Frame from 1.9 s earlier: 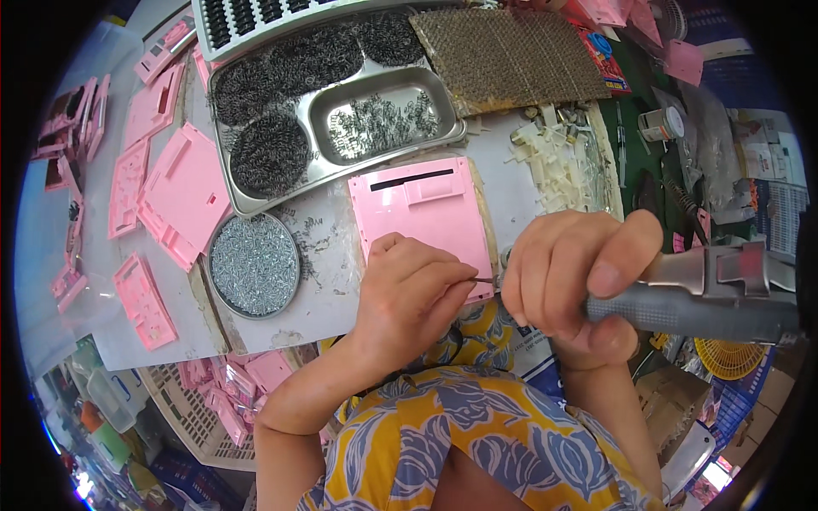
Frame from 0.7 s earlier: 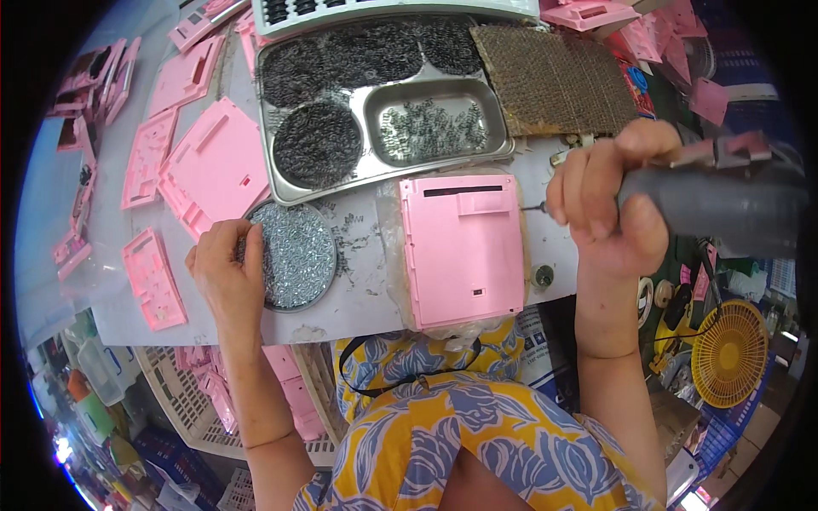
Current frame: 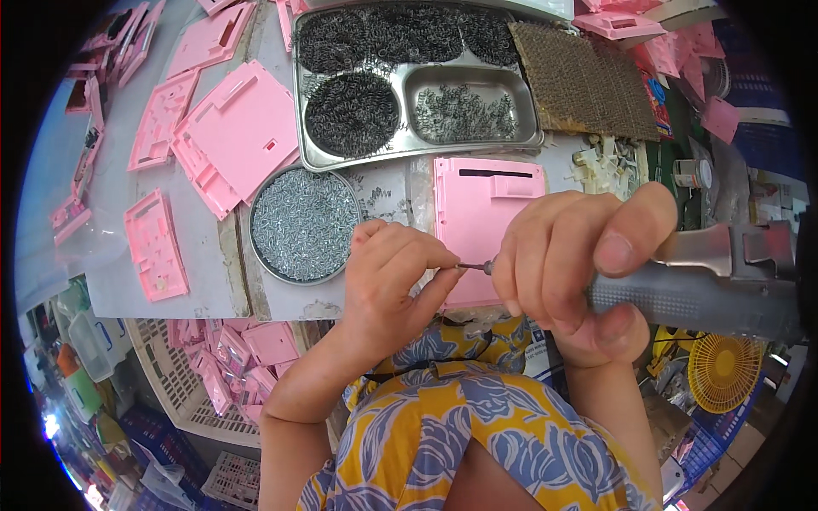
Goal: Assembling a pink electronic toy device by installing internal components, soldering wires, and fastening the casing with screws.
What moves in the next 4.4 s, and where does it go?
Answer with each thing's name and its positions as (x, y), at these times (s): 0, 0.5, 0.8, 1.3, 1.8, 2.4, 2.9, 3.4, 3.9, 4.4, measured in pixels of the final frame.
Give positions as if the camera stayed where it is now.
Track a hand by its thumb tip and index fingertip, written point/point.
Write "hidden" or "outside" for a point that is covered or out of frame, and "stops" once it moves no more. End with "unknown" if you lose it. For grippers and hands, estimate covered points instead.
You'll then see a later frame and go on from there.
gray electric screwdriver: (684, 294) (658, 241) (627, 105) (643, 146) (631, 204) (581, 162) (667, 315) (567, 398) (770, 417) (736, 193)
closed pink toy device: (486, 224) (486, 224) (486, 224) (486, 224) (486, 224) (486, 224) (486, 224) (490, 226) (506, 233) (210, 401)
left hand: (451, 267)/(449, 267) (444, 258)/(444, 254) (377, 216)/(361, 226) (420, 224)/(418, 218) (372, 213)/(363, 198) (353, 223)/(350, 216) (451, 283)/(458, 270) (423, 274)/(452, 254) (553, 203)/(551, 187) (185, 335)/(175, 323)
right hand: (624, 352)/(611, 244) (555, 255)/(542, 177) (485, 112)/(489, 78) (484, 151)/(477, 77) (489, 230)/(486, 161) (440, 231)/(447, 178) (582, 358)/(567, 267) (455, 353)/(461, 335) (764, 373)/(773, 314) (692, 196)/(670, 130)

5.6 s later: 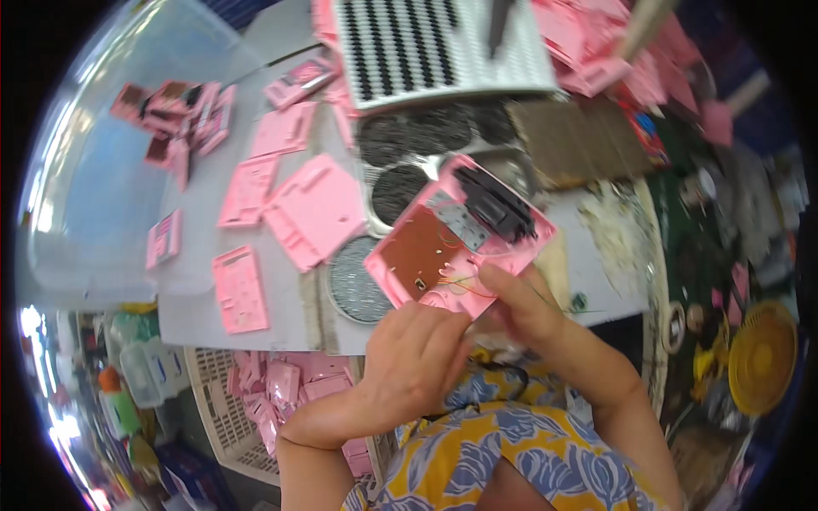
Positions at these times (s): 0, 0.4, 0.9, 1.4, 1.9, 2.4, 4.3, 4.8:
open pink casing with circuit board: (460, 243) (514, 283) (503, 285) (504, 280) (503, 283) (507, 282) (509, 281) (515, 282)
left hand: (461, 342)/(459, 319) (497, 348)/(505, 338) (500, 345)/(498, 342) (515, 333)/(511, 327) (545, 361)/(562, 336) (506, 377)/(529, 354) (484, 339)/(483, 332) (468, 386)/(470, 380)
right hand: (489, 267)/(461, 233) (550, 273)/(561, 278) (549, 234)/(568, 250) (562, 221)/(564, 230) (618, 412)/(607, 395) (538, 348)/(538, 325) (524, 358)/(522, 331) (484, 348)/(487, 336)

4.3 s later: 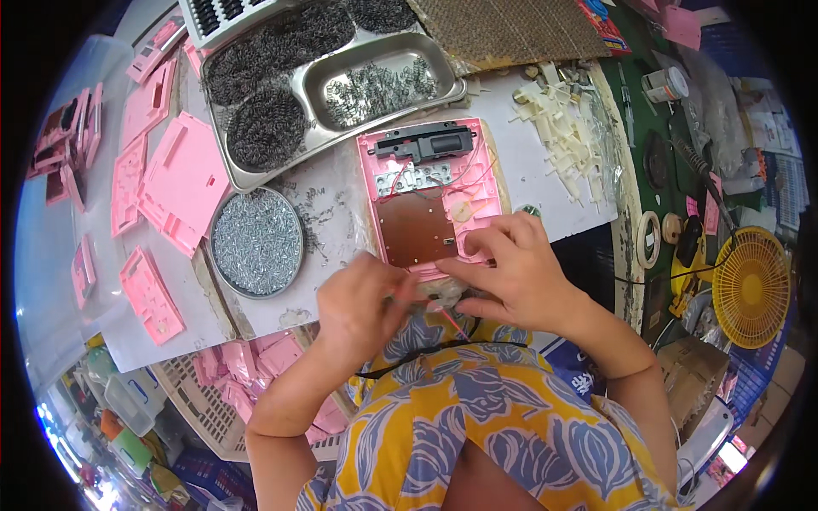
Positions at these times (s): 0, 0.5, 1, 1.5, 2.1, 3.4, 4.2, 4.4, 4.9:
white plastic latch piece: hidden hidden hidden hidden hidden hidden (620, 126) (581, 127) (418, 52)
left hand: (410, 283)/(405, 276) (408, 336)/(408, 330) (410, 298)/(406, 285) (408, 298)/(407, 286) (399, 297)/(404, 280) (400, 306)/(402, 283) (391, 75)/(389, 66) (384, 62)/(383, 52) (376, 86)/(367, 75)
right hand: (466, 299)/(456, 266) (413, 293)/(412, 280) (521, 20)/(519, 24) outside (477, 252)/(479, 238) (544, 157)/(543, 146) (608, 129)/(606, 122) (576, 135)/(567, 119) (380, 67)/(391, 77)

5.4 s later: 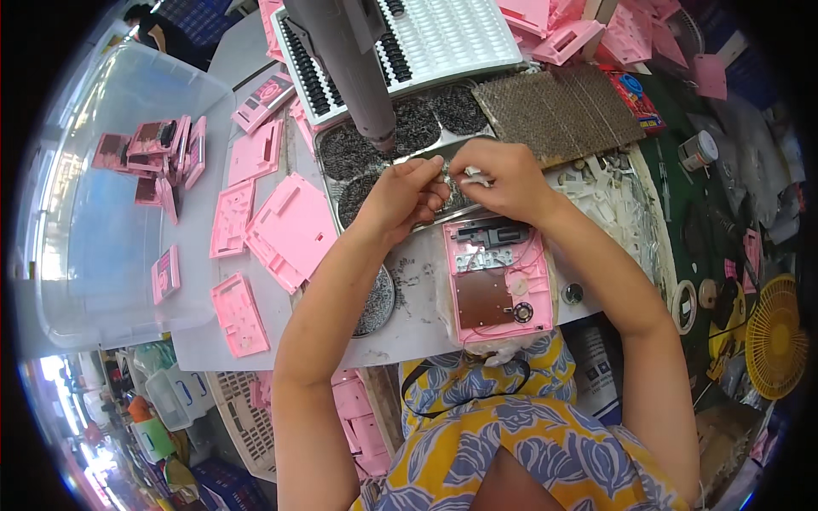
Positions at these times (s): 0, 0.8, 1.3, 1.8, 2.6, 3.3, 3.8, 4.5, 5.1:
white plastic latch piece: (474, 176) (474, 190) (477, 194) (481, 198) (467, 253) (457, 222) (452, 224) hidden hidden
small metal springs: (444, 176) (443, 189) (446, 189) (449, 197) (448, 264) (424, 237) (426, 243) (430, 258) hidden
left hand: (438, 161)/(447, 175) (432, 171)/(425, 204) (445, 199)/(442, 201) (436, 190)/(434, 225) (431, 250)/(434, 287) (411, 236)/(431, 260) (421, 243)/(439, 265) (421, 263)/(432, 258) (463, 316)/(473, 308)
right hand: (456, 182)/(453, 166) (456, 195)/(457, 183) (448, 193)/(453, 196) (466, 202)/(468, 196) (469, 265)/(466, 264) (437, 229)/(431, 224) (431, 245)/(434, 238) (454, 221)/(421, 179) (474, 331)/(436, 290)

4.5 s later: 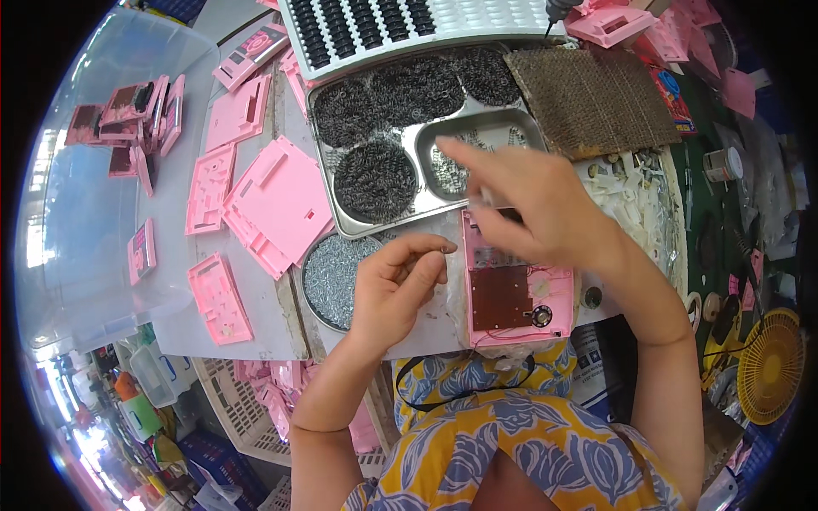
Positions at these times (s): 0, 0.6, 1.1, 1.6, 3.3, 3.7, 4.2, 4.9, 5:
white plastic latch piece: hidden hidden (620, 304) (568, 289) (550, 286) stops
small silver motor: hidden hidden hidden hidden hidden hidden (593, 180) (608, 294) (603, 292)
left hand: (437, 256)/(448, 248) (480, 319)/(492, 310) (532, 302)/(527, 288) (514, 323)/(522, 320) (523, 127)/(525, 119) (529, 122)/(526, 113) (499, 224)/(502, 213) (525, 350)/(537, 340) (521, 348)/(532, 340)
right hand: (481, 210)/(447, 156) (495, 340)/(463, 302) (619, 317)/(622, 287) (581, 301)/(582, 279) (604, 246)/(614, 234) (621, 217)/(628, 208) (600, 184)/(607, 172) (605, 317)/(607, 285) (603, 311)/(603, 283)

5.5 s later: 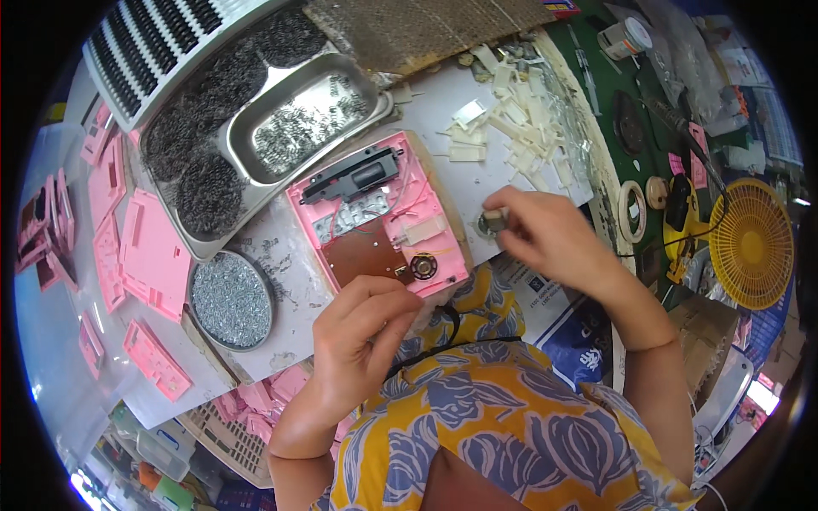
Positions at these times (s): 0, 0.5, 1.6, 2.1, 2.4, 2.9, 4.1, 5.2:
small silver motor: (495, 218) (446, 286) (432, 314) (419, 294) (493, 230) (508, 208) (373, 204) (406, 194)
left hand: (409, 313)/(413, 301) (429, 313)/(413, 276) (410, 320)/(399, 310) (383, 308)/(374, 296) (410, 210)/(394, 198) (388, 215)/(378, 212) (355, 233)/(346, 216) (361, 251)/(343, 229)
right hand: (506, 233)/(496, 202) (455, 309)/(426, 254) (439, 329)/(431, 308) (440, 301)/(429, 289) (493, 251)/(497, 223) (506, 221)/(508, 193) (394, 214)/(397, 205) (418, 239)/(416, 224)

